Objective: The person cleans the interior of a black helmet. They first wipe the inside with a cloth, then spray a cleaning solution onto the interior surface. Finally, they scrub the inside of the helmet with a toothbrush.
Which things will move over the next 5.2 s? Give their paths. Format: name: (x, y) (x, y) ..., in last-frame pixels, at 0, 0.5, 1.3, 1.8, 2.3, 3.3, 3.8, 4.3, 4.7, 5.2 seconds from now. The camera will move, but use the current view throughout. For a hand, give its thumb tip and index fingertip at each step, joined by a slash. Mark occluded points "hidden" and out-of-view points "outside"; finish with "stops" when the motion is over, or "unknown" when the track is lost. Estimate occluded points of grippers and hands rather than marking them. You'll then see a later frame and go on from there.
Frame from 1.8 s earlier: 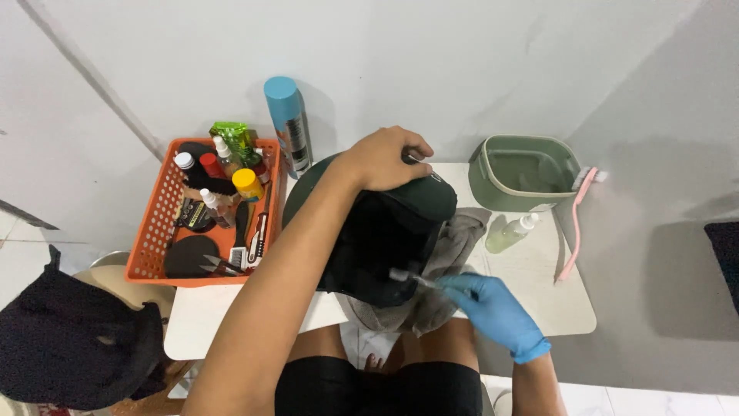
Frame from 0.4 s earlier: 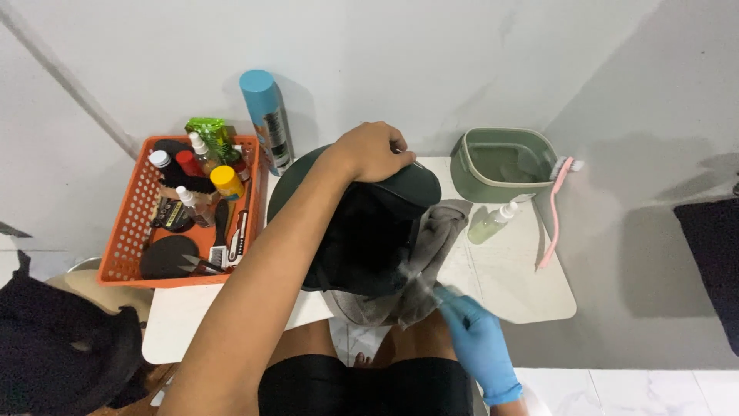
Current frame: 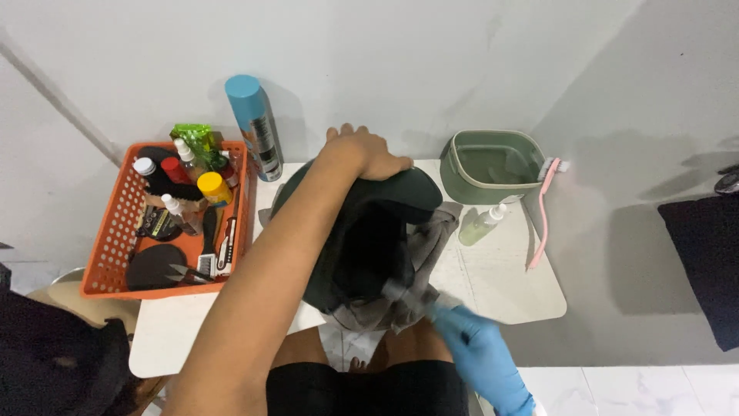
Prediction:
clear-handled toothbrush: (425, 307) (420, 294) (388, 304) (430, 290) (416, 281) (408, 287) (415, 293) (424, 300) (440, 287) (416, 260)
right hand: (435, 323)/(436, 339) (435, 310)/(425, 300) (403, 322)/(386, 306) (445, 305)/(438, 295) (424, 285)/(426, 294) (426, 295)/(422, 298) (438, 308)/(422, 297) (448, 314)/(432, 297) (457, 300)/(445, 296) (426, 274)/(424, 259)

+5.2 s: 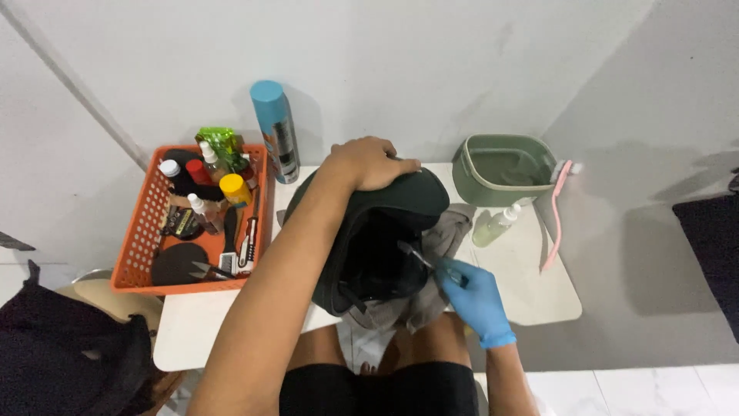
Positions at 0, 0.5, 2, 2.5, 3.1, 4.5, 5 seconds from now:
clear-handled toothbrush: (430, 263) (436, 284) (431, 282) (441, 281) (445, 296) (445, 285) (439, 292)
left hand: (419, 165)/(394, 154) (424, 167)/(397, 163) (427, 173)/(401, 159) (421, 177)/(398, 163) (426, 175)/(398, 175) stops
right hand: (440, 277)/(438, 262) (446, 288)/(436, 288) (440, 289)/(434, 279) (452, 291)/(448, 281) (461, 306)/(449, 296) (459, 296)/(456, 294) (457, 301)/(452, 304)

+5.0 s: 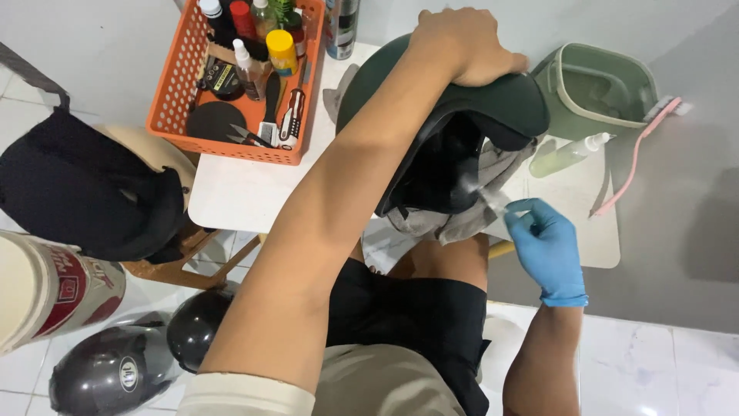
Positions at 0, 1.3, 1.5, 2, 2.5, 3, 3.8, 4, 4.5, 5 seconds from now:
black helmet: (439, 129) (434, 124) (435, 117) (437, 113) (437, 114) (443, 117) (444, 129) stops
clear-handled toothbrush: (493, 202) (495, 206) (487, 212) (478, 216) (474, 220) (474, 221) (442, 201) (490, 211) (479, 204) (487, 206)
left hand: (525, 60)/(482, 60) (524, 32)/(480, 43) (522, 24)/(481, 41) (526, 11)/(480, 33) (526, 13)/(484, 32) (527, 14)/(481, 29) (541, 48)/(486, 46) (535, 37)/(480, 50) stops
right hand: (511, 215)/(504, 217) (510, 218)/(504, 214) (500, 227)/(496, 221) (487, 234)/(488, 228) (484, 236)/(483, 237) (481, 239)/(478, 233) (452, 216)/(455, 221) (513, 236)/(502, 221) (497, 225)/(486, 213) (506, 223)/(499, 226)

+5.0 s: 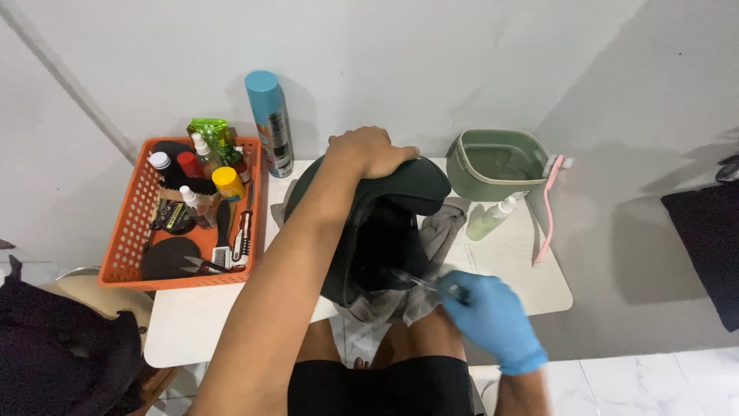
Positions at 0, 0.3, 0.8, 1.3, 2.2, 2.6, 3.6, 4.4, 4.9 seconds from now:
clear-handled toothbrush: (428, 285) (396, 276) (413, 283) (433, 286) (441, 261) (425, 269) (440, 269) (427, 280) (436, 267)
left hand: (417, 150)/(387, 156) (424, 154)/(391, 158) (424, 157)/(388, 153) (416, 147)/(386, 152) (418, 156)/(390, 144) (423, 158)/(394, 146) (413, 155)/(388, 145) (402, 143)/(382, 152) (402, 142)/(382, 149)
right hand: (448, 298)/(444, 301) (408, 287)/(405, 287) (423, 291)/(418, 284) (452, 293)/(446, 298) (453, 271)/(447, 261) (441, 274)/(435, 267) (449, 277)/(441, 272) (439, 293)/(437, 290) (443, 276)/(443, 279)

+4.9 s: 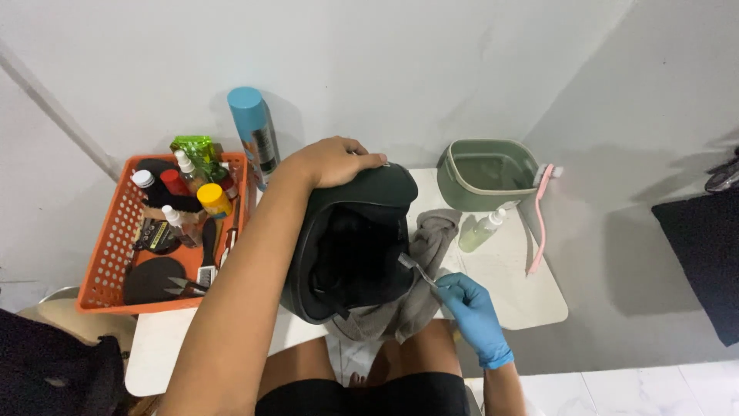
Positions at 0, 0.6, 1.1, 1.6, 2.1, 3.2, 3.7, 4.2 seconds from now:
clear-handled toothbrush: (428, 280) (427, 300) (410, 314) (410, 310) (420, 302) (394, 304) (384, 302) (401, 299)
left hand: (386, 156)/(368, 163) (383, 149)/(367, 163) (384, 152)/(366, 161) (385, 154)/(366, 163) (387, 154)/(367, 161) (398, 164)/(370, 155) stops
right hand: (436, 289)/(435, 293) (442, 317)/(440, 319) (426, 331)/(422, 334) (421, 329)/(417, 323) (430, 322)/(428, 320) (406, 315)/(412, 310) (393, 314)/(398, 307) (416, 311)/(406, 303)

